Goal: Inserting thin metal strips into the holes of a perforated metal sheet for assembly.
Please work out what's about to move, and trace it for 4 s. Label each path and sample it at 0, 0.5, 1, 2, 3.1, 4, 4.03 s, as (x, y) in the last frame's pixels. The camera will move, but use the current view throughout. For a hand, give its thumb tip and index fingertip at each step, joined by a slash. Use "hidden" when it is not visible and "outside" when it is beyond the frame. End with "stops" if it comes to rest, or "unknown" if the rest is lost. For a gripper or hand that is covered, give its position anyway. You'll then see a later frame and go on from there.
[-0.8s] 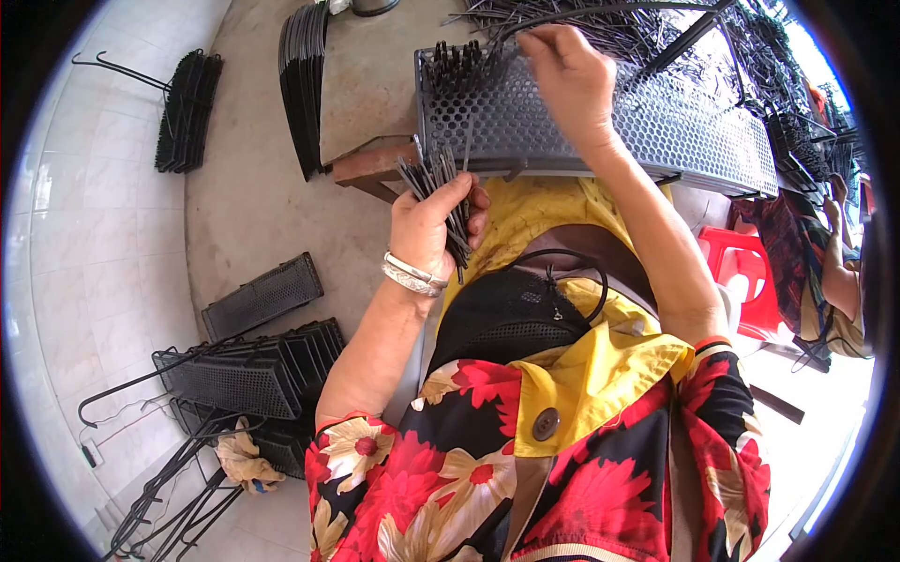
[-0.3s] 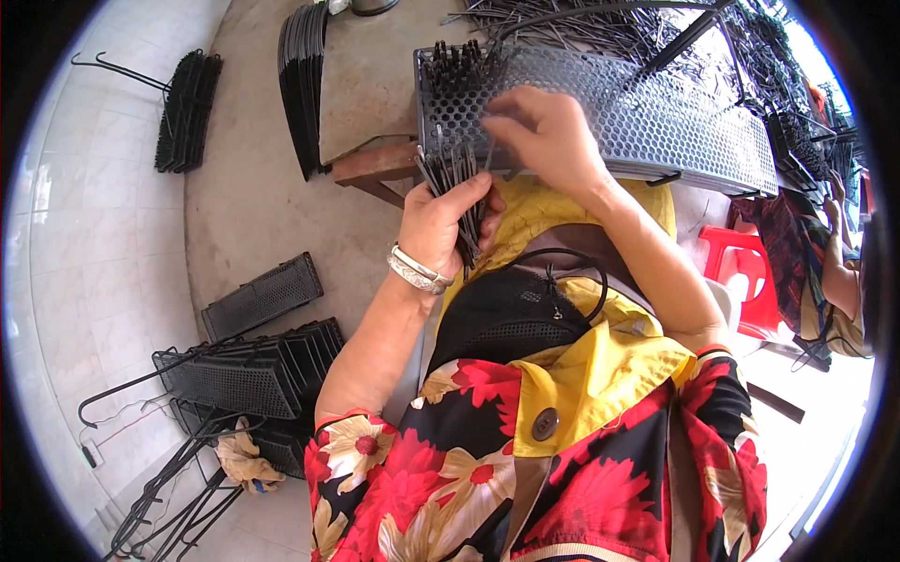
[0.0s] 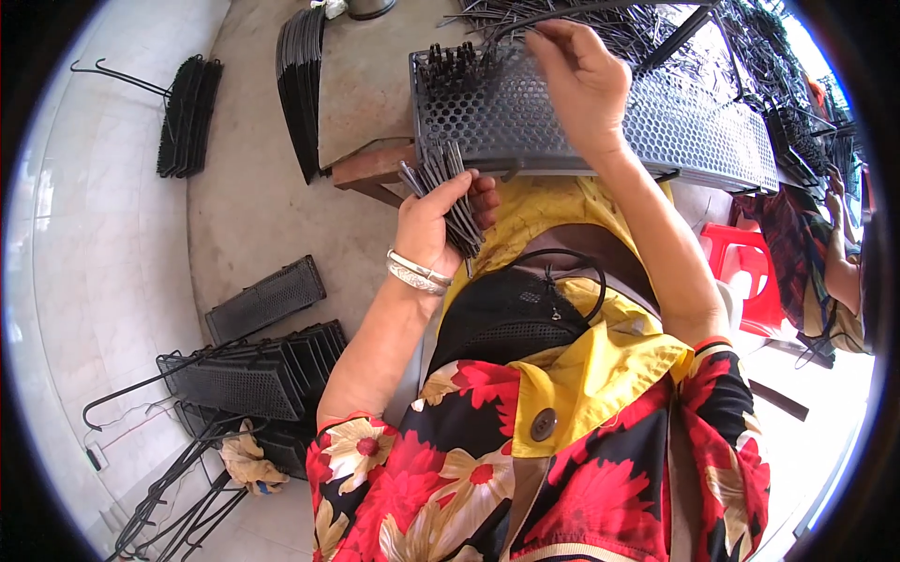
thin metal strip: (512, 55) (483, 62) hidden hidden hidden hidden hidden
left hand: (463, 174)/(475, 176) (464, 174)/(477, 179) (474, 179)/(481, 183) (468, 183)/(466, 173) (454, 182)/(457, 177) stops
right hand: (530, 44)/(534, 32) (489, 67)/(486, 47) (494, 132)/(492, 123) (473, 141)/(473, 122) (485, 77)/(480, 58) (473, 62)/(480, 54) (473, 62)/(480, 53)

